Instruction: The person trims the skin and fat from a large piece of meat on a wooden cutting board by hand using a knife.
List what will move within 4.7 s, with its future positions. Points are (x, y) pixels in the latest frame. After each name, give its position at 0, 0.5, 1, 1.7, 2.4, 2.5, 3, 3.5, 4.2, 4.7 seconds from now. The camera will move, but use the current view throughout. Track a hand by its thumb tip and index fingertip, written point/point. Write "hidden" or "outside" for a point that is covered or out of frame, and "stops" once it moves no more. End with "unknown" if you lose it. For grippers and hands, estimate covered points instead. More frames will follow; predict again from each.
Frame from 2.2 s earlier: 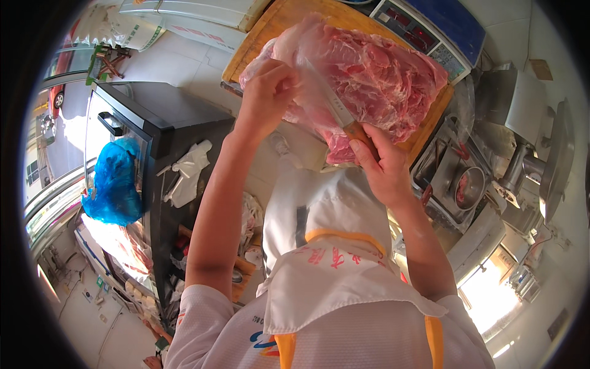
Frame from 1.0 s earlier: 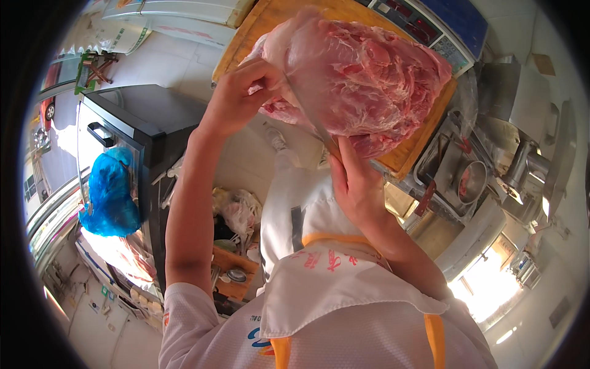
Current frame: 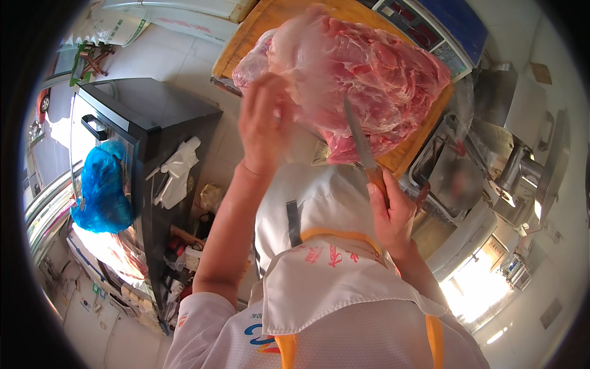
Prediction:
wooden-handled knife: (364, 152) (367, 141) (331, 131) (319, 134) (323, 140) (334, 160) (341, 174) (371, 152) (342, 113) (296, 117)
large piece of raw meat: (348, 79) (350, 83) (354, 84) (352, 86) (349, 86) (347, 86) (348, 86) (361, 85) (361, 77) (348, 75)
left hand: (283, 89)/(283, 79) (300, 89)/(301, 83) (288, 96)/(284, 92) (278, 98)/(279, 92) (271, 106)/(260, 107) (267, 105)/(254, 107) (264, 103)/(254, 105) (302, 79)/(299, 83) (272, 42)/(273, 36) (283, 41)/(284, 38)
right hand: (372, 189)/(380, 171) (375, 180)/(378, 163) (344, 164)/(349, 138) (329, 163)/(338, 139) (338, 169)/(344, 145) (342, 180)/(346, 156) (350, 196)/(355, 175) (374, 190)/(382, 171) (344, 155)/(349, 142) (292, 163)/(308, 142)

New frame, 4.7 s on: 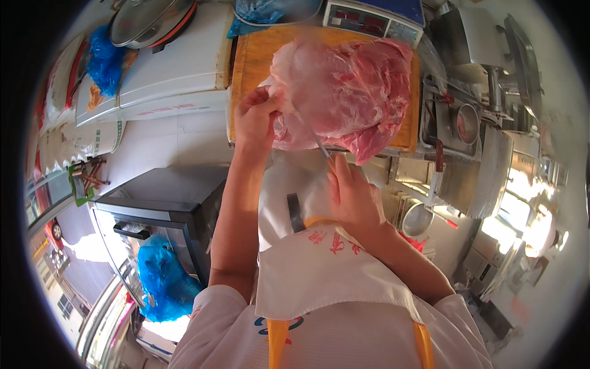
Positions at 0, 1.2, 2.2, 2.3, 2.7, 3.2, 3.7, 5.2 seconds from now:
wooden-handled knife: (320, 145) (311, 143) (308, 150) (304, 144) (297, 141) (302, 146) (314, 144) (474, 55)
large piece of raw meat: (339, 94) (334, 98) (333, 95) (332, 92) (330, 92) (333, 91) (332, 88) (398, 90)
left hand: (278, 91)/(276, 89) (269, 71)/(273, 68) (263, 70)/(268, 67) (263, 71)/(268, 68) (264, 70)/(268, 67) (264, 73)/(267, 69) (264, 84)/(265, 83) (372, 4)/(375, 6)
right hand: (334, 180)/(338, 158) (320, 175)/(325, 155) (314, 182)/(319, 168) (310, 175)/(315, 163) (305, 174)/(311, 166) (317, 170)/(318, 167) (325, 184)/(329, 170) (429, 64)/(437, 70)

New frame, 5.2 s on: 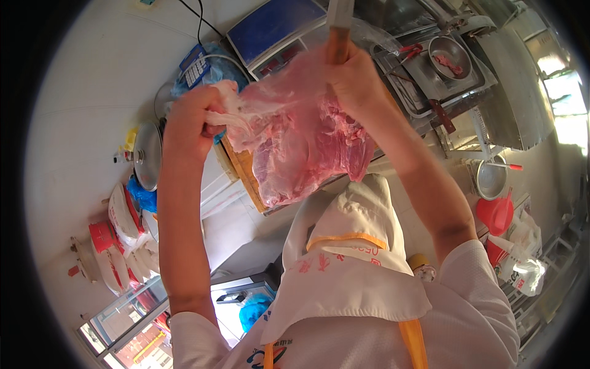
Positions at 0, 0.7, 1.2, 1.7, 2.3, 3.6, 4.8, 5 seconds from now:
wooden-handled knife: (340, 14) (343, 139) (324, 170) (331, 180) (314, 164) (311, 181) (309, 195) (304, 190)
large piece of raw meat: (300, 125) (318, 119) (319, 122) (317, 124) (317, 126) (312, 131) (309, 136) (309, 136)
left hand: (220, 100)/(226, 94) (283, 142)/(281, 140) (279, 148)/(275, 151) (276, 157)/(269, 161) (275, 165)/(268, 169) (269, 181)/(262, 183) (264, 189)/(257, 190) (262, 193)/(255, 194)
right hand: (312, 73)/(327, 66) (344, 152)/(354, 145) (337, 186)/(343, 183) (341, 197)/(347, 193) (324, 190)/(332, 185) (317, 199)/(323, 195) (314, 211)/(321, 208) (310, 211)/(318, 208)

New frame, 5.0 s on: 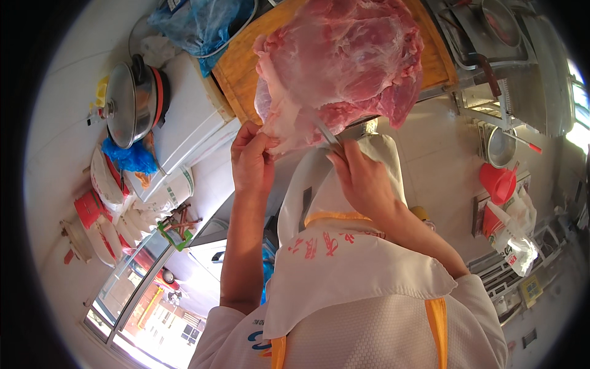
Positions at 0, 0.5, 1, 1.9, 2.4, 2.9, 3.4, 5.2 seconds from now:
wooden-handled knife: (327, 135) (338, 112) (364, 101) (332, 128) (317, 142) (315, 154) (313, 166) (501, 2)
large piece of raw meat: (338, 65) (338, 65) (339, 62) (349, 62) (343, 71) (337, 74) (330, 78) (377, 16)
left hand: (269, 139)/(259, 140) (263, 133)/(259, 127) (287, 113)/(279, 99) (279, 101)/(279, 113) (277, 102)/(273, 117) (269, 112)/(267, 125) (260, 119)/(261, 131) unknown
right hand: (335, 163)/(345, 159) (344, 152)/(354, 146) (361, 141)/(367, 141) (340, 160)/(347, 150) (322, 167)/(330, 165) (319, 178)/(328, 175) (318, 190)/(328, 189) (468, 19)/(464, 14)

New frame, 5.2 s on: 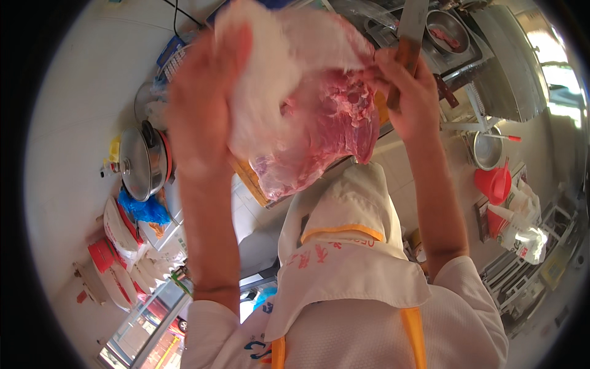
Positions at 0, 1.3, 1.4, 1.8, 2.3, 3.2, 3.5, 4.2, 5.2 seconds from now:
wooden-handled knife: (412, 26) (321, 164) (327, 172) (309, 166) (304, 171) (294, 172) (282, 155) (283, 127) (301, 188)
large piece of raw meat: (304, 97) (310, 119) (311, 119) (314, 116) (309, 119) (302, 124) (301, 122) (300, 120) (296, 127)
left hand: (235, 25)/(260, 28) (268, 142)/(260, 139) (266, 143)/(257, 139) (255, 140)/(249, 135) (245, 143)/(240, 138) (245, 153)/(241, 151) (244, 162)/(240, 162) (244, 163)/(238, 153) (249, 140)/(251, 156)
right hand: (385, 58)/(383, 54) (336, 186)/(344, 184) (341, 194)/(349, 191) (324, 188)/(331, 184) (318, 194)/(327, 190) (301, 193)/(312, 189) (293, 185)/(305, 183) (287, 156)/(301, 158) (306, 212)/(316, 210)

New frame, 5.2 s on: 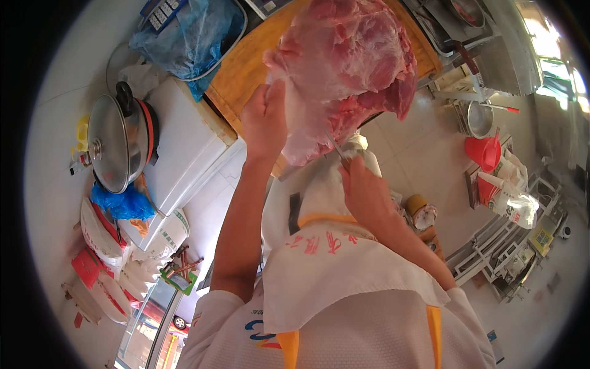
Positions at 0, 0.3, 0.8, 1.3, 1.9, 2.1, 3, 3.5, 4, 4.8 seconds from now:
wooden-handled knife: (336, 146) (314, 113) (319, 126) (316, 124) (308, 121) (318, 128) (308, 119) (308, 128) (315, 148) (299, 138)
large piece of raw meat: (343, 70) (345, 70) (339, 69) (332, 70) (328, 70) (327, 71) (322, 75) (312, 76) (304, 83) (300, 80)
left hand: (279, 83)/(278, 105) (276, 83)/(276, 107) (271, 94)/(274, 115) (265, 100)/(271, 122) (256, 105)/(269, 122) (254, 103)/(266, 121) (253, 109)/(265, 126) (242, 112)/(263, 122) (228, 106)/(251, 113) (232, 123)/(249, 137)
right hand: (344, 174)/(354, 172) (325, 141)/(335, 139) (321, 150)/(335, 146) (322, 156)/(337, 155) (311, 145)/(320, 137) (324, 154)/(335, 152) (313, 149)/(322, 145) (309, 151)/(319, 149) (314, 167)/(324, 163) (292, 153)/(306, 153)

